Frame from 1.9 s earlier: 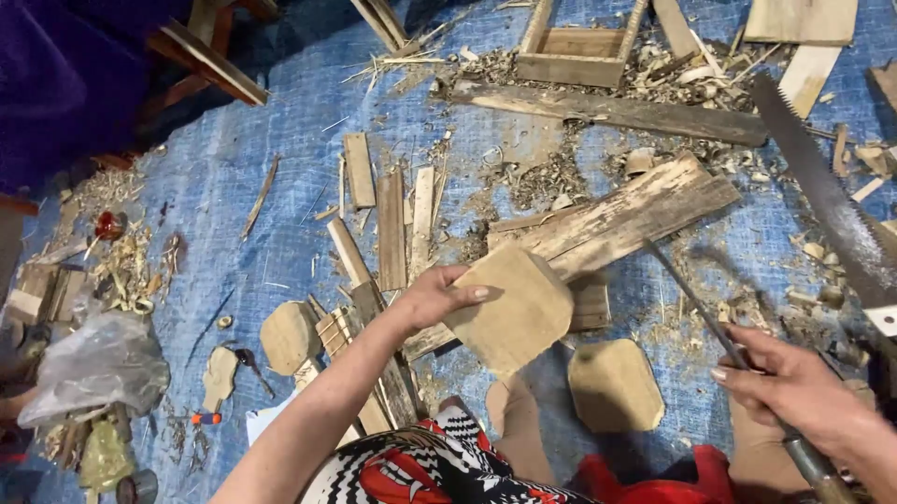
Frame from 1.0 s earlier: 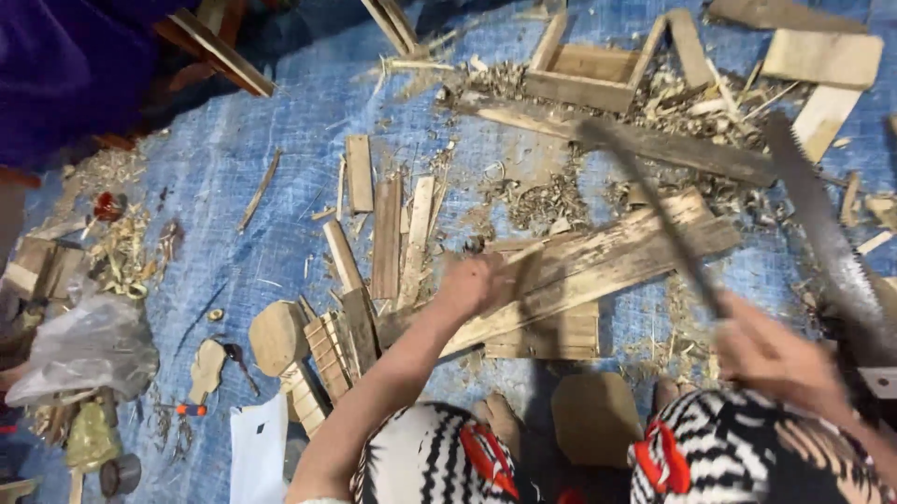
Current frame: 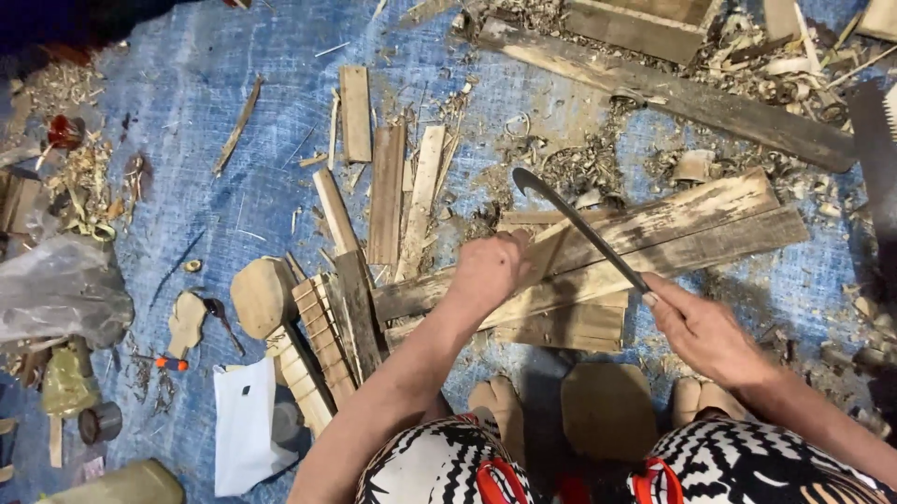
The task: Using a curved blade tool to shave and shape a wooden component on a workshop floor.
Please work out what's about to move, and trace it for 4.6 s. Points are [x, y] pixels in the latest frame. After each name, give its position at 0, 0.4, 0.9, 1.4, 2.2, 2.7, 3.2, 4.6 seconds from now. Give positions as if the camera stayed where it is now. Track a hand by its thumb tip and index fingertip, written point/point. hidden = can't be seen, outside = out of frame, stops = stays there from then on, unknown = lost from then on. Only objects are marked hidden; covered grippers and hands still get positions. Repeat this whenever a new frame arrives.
octagonal wooden piece: [541, 249] [541, 253] [544, 242] [546, 249] [555, 243] [560, 234] [552, 241] [557, 228]
curved blade tool with wooden handle: [617, 260] [612, 264] [607, 252] [612, 264] [629, 260] [630, 243] [626, 252] [629, 231]
left hand: [524, 254]/[512, 244] [530, 258]/[510, 249] [525, 258]/[513, 250] [533, 262]/[513, 254] [540, 253]/[519, 247] [528, 247]/[523, 250] [536, 252]/[515, 248] [527, 234]/[525, 237]
right hand: [658, 302]/[644, 269] [653, 305]/[640, 271] [660, 305]/[643, 266] [658, 312]/[648, 280] [659, 300]/[673, 310] [657, 289]/[665, 301] [653, 284]/[669, 296] [662, 276]/[670, 282]

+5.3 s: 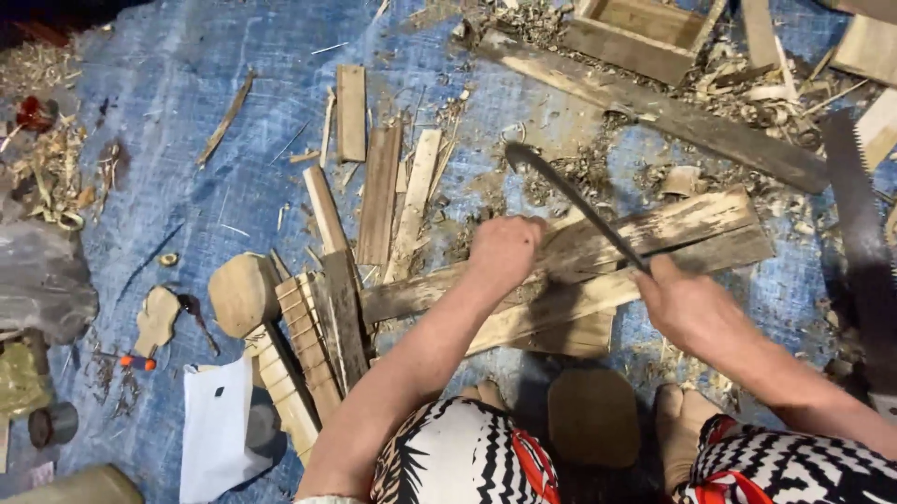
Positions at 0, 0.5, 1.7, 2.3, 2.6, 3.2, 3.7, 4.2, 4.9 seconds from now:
octagonal wooden piece: [556, 232] [559, 243] [553, 234] [551, 238] [529, 244] [531, 242] [534, 246] [534, 243] [543, 238]
curved blade tool with wooden handle: [619, 244] [621, 254] [603, 247] [594, 251] [621, 242] [618, 259] [623, 280] [613, 262] [615, 256]
left hand: [527, 241]/[523, 244] [534, 233]/[530, 237] [526, 228]/[522, 240] [514, 229]/[512, 239] [496, 236]/[493, 236] [525, 241]/[508, 250] [524, 250]/[507, 234] [513, 240]/[512, 240] [511, 229]/[517, 229]
right hand: [648, 277]/[659, 287] [640, 279]/[638, 281] [623, 276]/[638, 283] [622, 271]/[628, 275] [629, 271]/[628, 269] [654, 316]/[647, 279] [661, 317]/[648, 282] [655, 304]/[639, 269] [654, 290]/[646, 258]

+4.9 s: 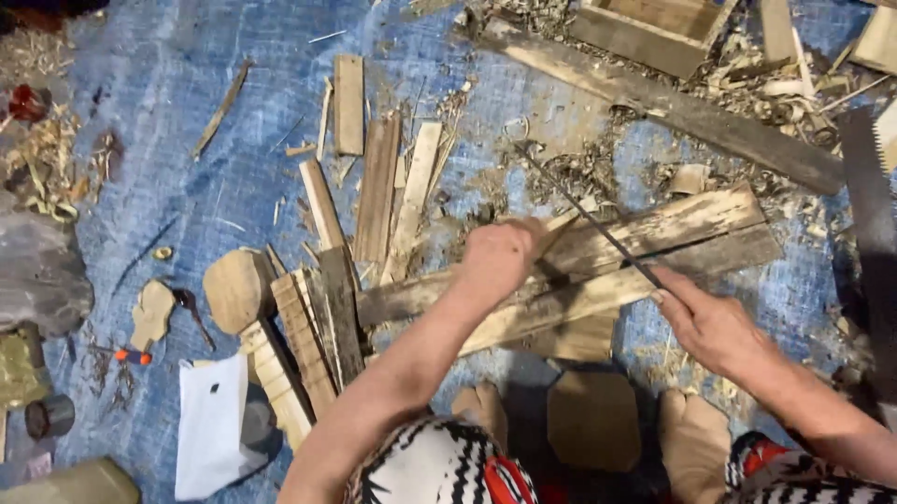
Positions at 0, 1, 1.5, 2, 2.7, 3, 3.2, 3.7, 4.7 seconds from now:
octagonal wooden piece: [548, 234] [544, 227] [552, 223] [548, 230] [533, 235] [534, 235] [523, 220] [516, 247] [521, 247]
curved blade tool with wooden handle: [624, 253] [621, 215] [620, 226] [626, 252] [629, 266] [638, 255] [641, 250] [655, 274] [616, 273]
left hand: [514, 224]/[521, 225] [524, 224]/[517, 225] [531, 234]/[521, 222] [524, 230]/[517, 224] [519, 237]/[509, 213] [515, 248]/[506, 220] [490, 235]/[497, 223] [517, 258]/[499, 221] [517, 241]/[509, 233]
right hand: [664, 290]/[656, 256] [674, 291]/[656, 243] [676, 281]/[660, 242] [671, 278]/[641, 274] [673, 308]/[663, 283] [676, 317]/[674, 291] [675, 317]/[676, 291] [688, 337]/[685, 305] [663, 334]/[653, 298]

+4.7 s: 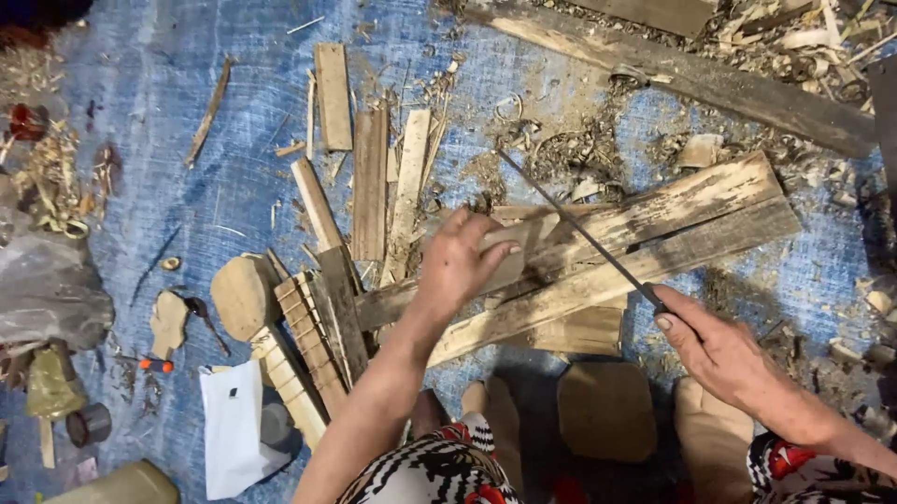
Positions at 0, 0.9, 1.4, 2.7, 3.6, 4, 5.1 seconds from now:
octagonal wooden piece: [513, 246] [531, 245] [546, 237] [526, 245] [548, 242] [539, 228] [532, 236]
curved blade tool with wooden handle: [617, 266] [613, 249] [620, 234] [620, 257] [623, 248] [630, 247] [603, 231]
left hand: [509, 241]/[500, 233] [527, 248]/[512, 244] [536, 246]/[524, 239] [517, 247]/[508, 224] [521, 235]/[530, 240] [533, 220]/[523, 225] [510, 230]/[509, 233]
right hand: [668, 329]/[656, 291] [661, 305]/[650, 273] [678, 305]/[670, 264] [669, 310]/[659, 272] [676, 295]/[665, 267] [674, 283]/[661, 248] [669, 291]/[653, 252]

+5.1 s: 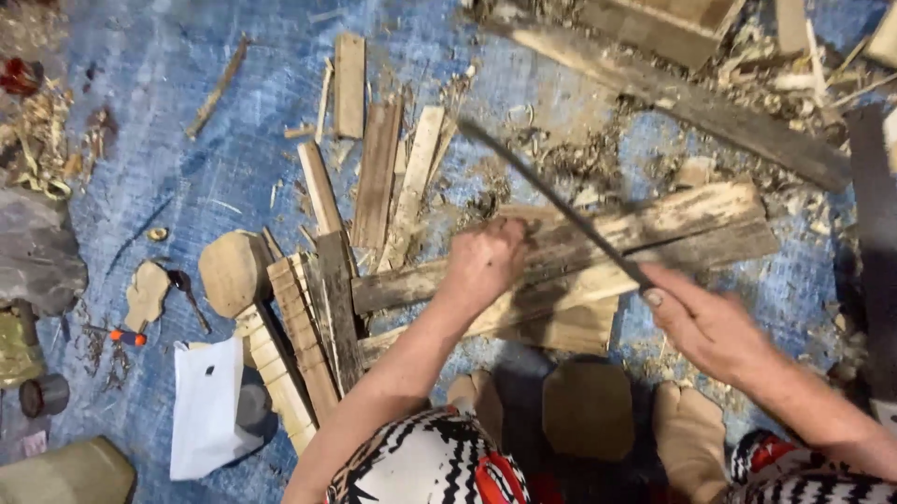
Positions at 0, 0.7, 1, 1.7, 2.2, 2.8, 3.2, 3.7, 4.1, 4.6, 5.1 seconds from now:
curved blade tool with wooden handle: [600, 242] [600, 231] [608, 255] [620, 241] [622, 254] [624, 261] [635, 257] [617, 244] [613, 262] [621, 264] [623, 264]
left hand: [513, 233]/[512, 236] [507, 229]/[513, 225] [530, 241]/[530, 241] [526, 239]/[517, 237] [535, 237]/[526, 236] [538, 233]/[530, 232] [532, 229]/[524, 232] [527, 230]/[518, 231] [539, 250]/[523, 243] [509, 240]/[496, 244] [538, 232]/[524, 225]
right hand: [658, 302]/[644, 266] [660, 302]/[645, 265] [644, 303]/[637, 283] [675, 306]/[662, 270] [668, 302]/[655, 276] [669, 302]/[656, 279] [672, 303]/[656, 274] [667, 303]/[654, 271] [652, 303]/[645, 287] [662, 312]/[656, 283] [667, 319]/[662, 289]

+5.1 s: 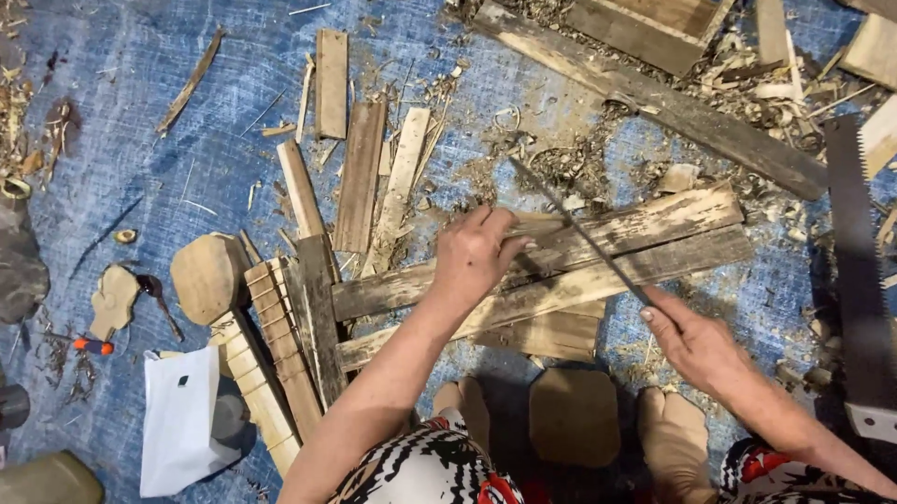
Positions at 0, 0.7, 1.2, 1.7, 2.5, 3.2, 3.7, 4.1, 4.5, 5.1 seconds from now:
octagonal wooden piece: [526, 231] [528, 234] [520, 233] [522, 227] [522, 229] [502, 237] [515, 236] [523, 232] stops
curved blade tool with wooden handle: [610, 263] [614, 259] [624, 260] [615, 228] [624, 262] [600, 264] [593, 265] [600, 261] [589, 247] [591, 251]
left hand: [526, 234]/[511, 226] [522, 237]/[506, 240] [507, 236]/[496, 240] [500, 234]/[495, 226] [509, 236]/[500, 233] [486, 246]/[485, 224] [494, 236]/[485, 243] [497, 229]/[491, 237] [495, 230]/[491, 242] [496, 222]/[494, 233]
right hand: [652, 318]/[647, 287] [656, 311]/[645, 291] [666, 307]/[653, 278] [669, 301]/[652, 265] [651, 302]/[646, 279] [639, 313]/[632, 288] [639, 315]/[630, 283] [634, 294]/[630, 267] [642, 305]/[632, 269] [645, 298]/[634, 268]

